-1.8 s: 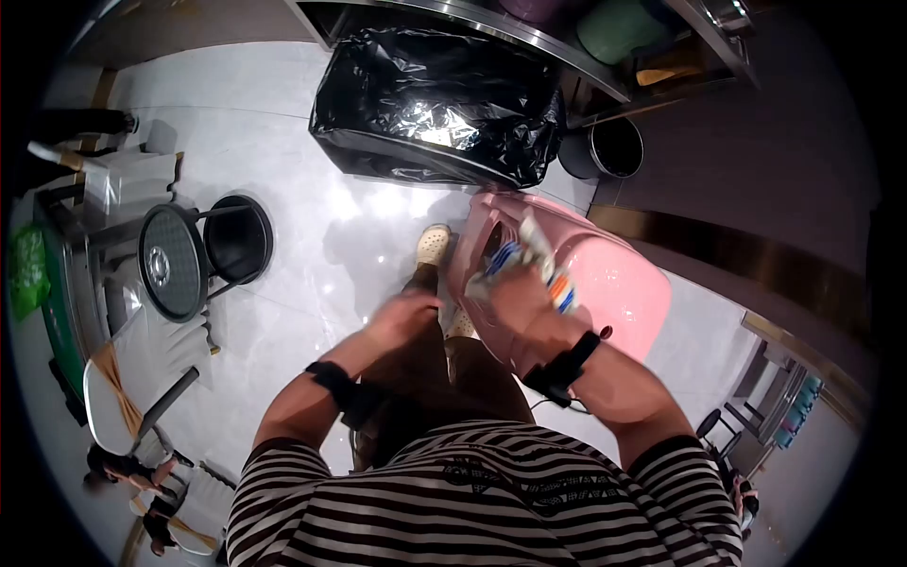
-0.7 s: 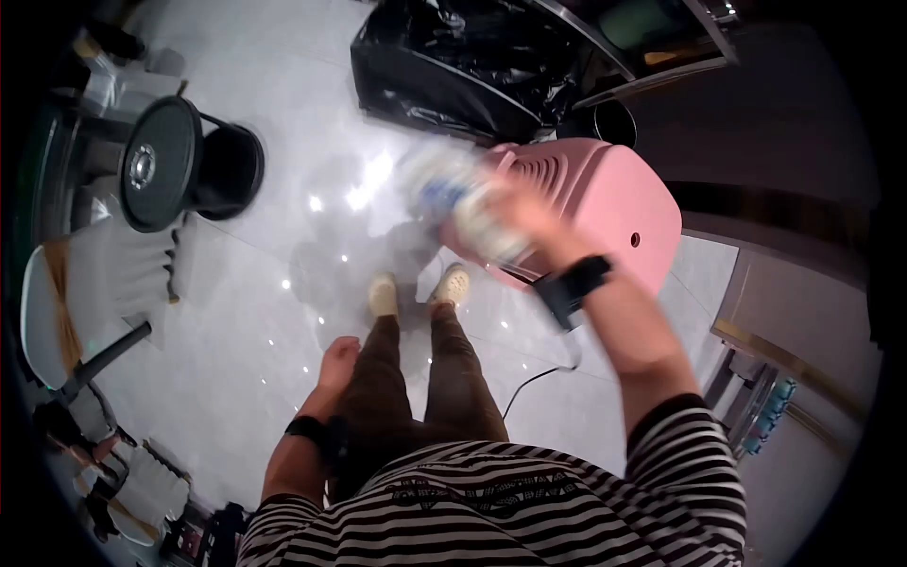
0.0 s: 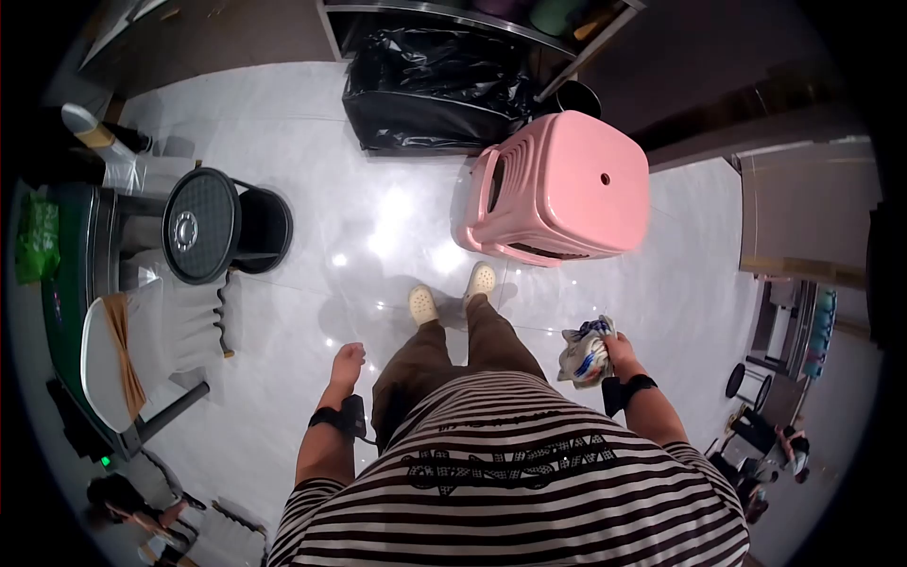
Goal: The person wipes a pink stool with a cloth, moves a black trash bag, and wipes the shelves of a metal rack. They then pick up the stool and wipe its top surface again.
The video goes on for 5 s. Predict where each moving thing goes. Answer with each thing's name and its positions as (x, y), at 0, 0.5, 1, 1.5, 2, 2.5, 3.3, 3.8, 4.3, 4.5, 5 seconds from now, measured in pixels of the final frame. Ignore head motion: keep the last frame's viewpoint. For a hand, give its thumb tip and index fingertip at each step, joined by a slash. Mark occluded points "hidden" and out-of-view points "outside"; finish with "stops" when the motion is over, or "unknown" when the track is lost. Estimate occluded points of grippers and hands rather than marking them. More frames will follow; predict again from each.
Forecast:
white cloth with blue and orange pattern: (585, 352) (581, 286) (536, 190) (486, 234) (566, 324) (551, 318) (634, 238) (579, 264) (643, 167) (636, 197) (646, 182)
left hand: (361, 347)/(362, 345) (355, 348)/(356, 350) (359, 385)/(359, 382) (373, 401)/(374, 400) (370, 343)/(370, 341) (567, 203)/(579, 192) (626, 203)/(639, 182) stops
right hand: (600, 336)/(599, 335) (603, 290)/(604, 266) (534, 221)/(522, 205) (485, 255)/(484, 252) (583, 310)/(579, 311) (570, 322)/(561, 317) (625, 258)/(635, 248) (585, 256)/(578, 259) (646, 167)/(637, 167) (636, 198)/(631, 193) (648, 184)/(646, 180)

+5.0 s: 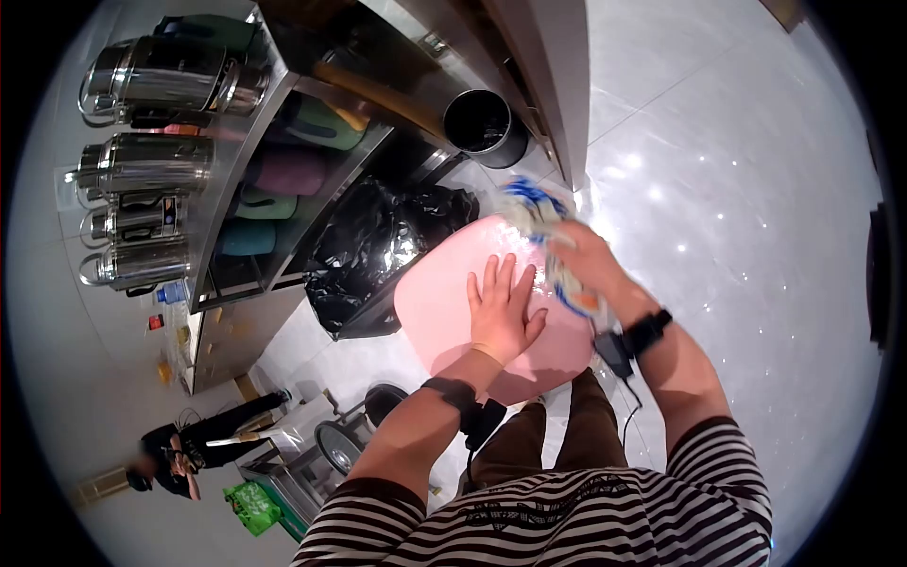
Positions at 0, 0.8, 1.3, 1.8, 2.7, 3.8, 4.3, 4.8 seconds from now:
white cloth with blue and orange pattern: (550, 238) (611, 329) (692, 406) (607, 411) (472, 361) (538, 284) (456, 381) (454, 385)
left hand: (538, 314)/(527, 270) (542, 314)/(530, 270) (476, 404)/(474, 374) (410, 446)/(412, 438) (425, 488)/(429, 480) (419, 480)/(420, 473) (428, 493)/(429, 486) (459, 505)/(463, 498)
right hand: (551, 243)/(551, 228) (599, 339)/(601, 323) (693, 394)/(696, 396) (619, 400)/(623, 393) (480, 411)/(480, 353) (559, 334)/(567, 293) (496, 416)/(477, 395) (487, 420)/(475, 390)

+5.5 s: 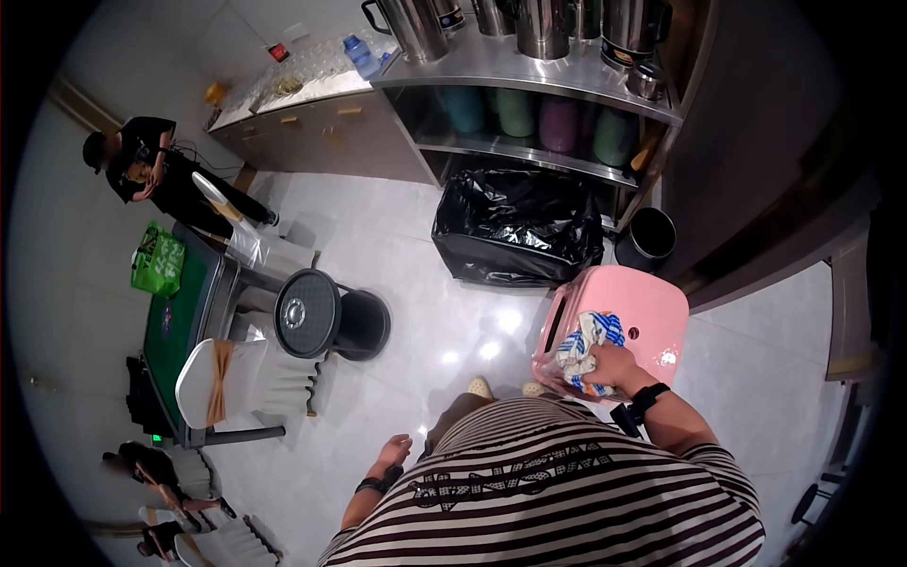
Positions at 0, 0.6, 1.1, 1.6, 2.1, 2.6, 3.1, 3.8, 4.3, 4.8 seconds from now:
white cloth with blue and orange pattern: (590, 350) (588, 346) (606, 327) (612, 301) (614, 304) (613, 301) stops
bin lined with black trash bag: (516, 227) (516, 227) (516, 227) (516, 227) (518, 233) (517, 246) (427, 253) (434, 216) stops
left hand: (411, 439)/(406, 436) (376, 361)/(377, 360) (391, 291)/(391, 293) (412, 243)/(412, 244) (443, 225)/(434, 223) (445, 246)/(432, 258) (358, 288)/(353, 283) (382, 236)/(382, 215) (457, 293)/(458, 297) (556, 280)/(569, 258)
right hand: (584, 382)/(592, 360) (578, 381)/(595, 361) (603, 330)/(614, 330) (598, 300)/(619, 304) (601, 310)/(621, 311) (600, 305)/(618, 306) (602, 309)/(621, 308) (599, 309)/(619, 308) (595, 306)/(615, 303) (587, 301)/(609, 298)

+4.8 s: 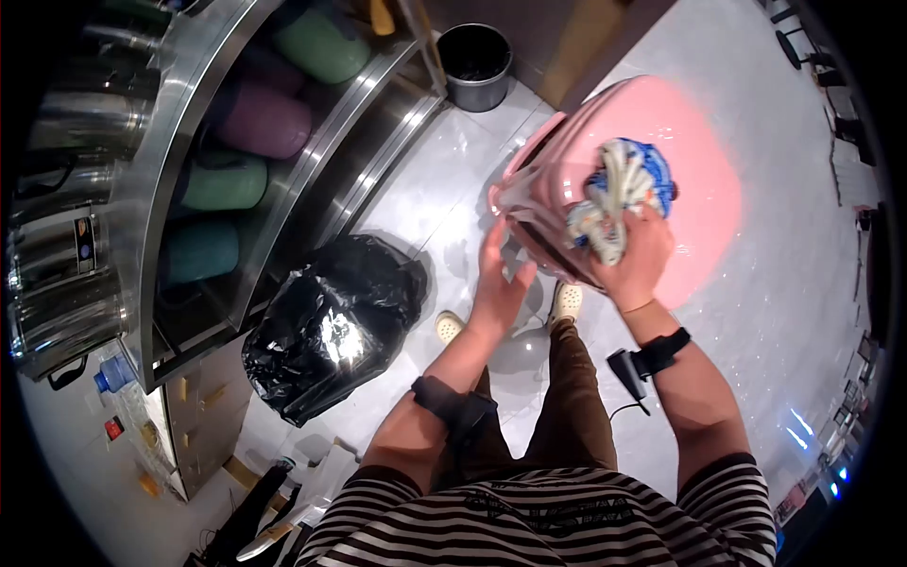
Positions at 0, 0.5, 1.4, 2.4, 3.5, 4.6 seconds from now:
white cloth with blue and orange pattern: (621, 196) (619, 208) (711, 199) (694, 162) (456, 380) (498, 300)
stack of pink plastic stools: (618, 191) (612, 196) (671, 230) (660, 204) (642, 180) (642, 180)
left hand: (531, 267)/(500, 223) (600, 209)/(558, 173) (696, 186)/(690, 150) (676, 131)/(666, 114) (445, 374)/(447, 363) (411, 339)/(406, 331)
right hand: (599, 244)/(620, 209) (726, 181)/(735, 151) (766, 239)/(760, 233) (759, 218)/(759, 210) (506, 393)/(496, 332) (498, 322)/(497, 294)

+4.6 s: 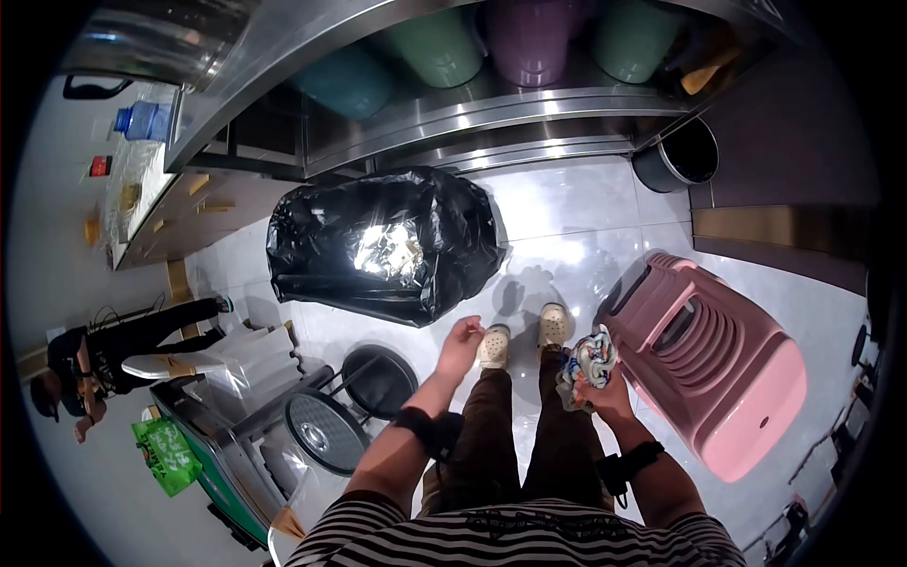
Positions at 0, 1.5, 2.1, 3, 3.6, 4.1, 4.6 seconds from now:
white cloth with blue and orange pattern: (588, 366) (511, 258) (616, 163) (540, 160) (534, 105) (517, 134) (545, 120)
bin lined with black trash bag: (383, 245) (350, 299) (365, 284) stops
left hand: (482, 331)/(480, 319) (356, 341)/(337, 319) (426, 154)/(415, 130) (353, 152)/(340, 146) (328, 156)/(320, 158) (343, 141)/(341, 145) unknown
right hand: (577, 384)/(588, 359) (510, 274)/(520, 259) (618, 180)/(638, 157) (537, 152)/(541, 133) (515, 115)/(528, 101) (527, 144)/(526, 128) unknown

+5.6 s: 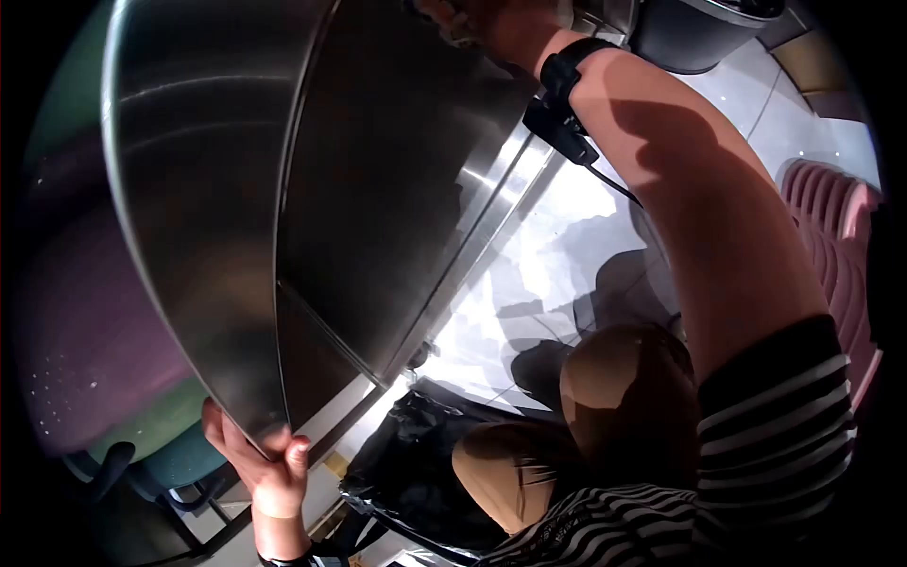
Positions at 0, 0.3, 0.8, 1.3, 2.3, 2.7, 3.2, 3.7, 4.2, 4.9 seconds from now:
white cloth with blue and orange pattern: (453, 20) (417, 36) outside (390, 301) (405, 328) (400, 350) (391, 392) (385, 321) (356, 352) (410, 259)
left hand: (303, 442)/(220, 401) (299, 448)/(207, 425) (291, 437)/(203, 426) (316, 433)/(230, 395) (287, 465)/(252, 441) (404, 433)/(369, 418) (383, 394)/(373, 377) (403, 312)/(375, 300) (362, 357)/(353, 354) (400, 267)/(388, 247)
right hand: (479, 28)/(457, 3) (421, 74)/(393, 62) (400, 22)/outside (368, 325)/(359, 300) (416, 317)/(407, 320) (382, 338)/(377, 330) (319, 495)/(299, 497) (297, 441)/(260, 444) (295, 431)/(257, 435) (295, 427)/(256, 431)

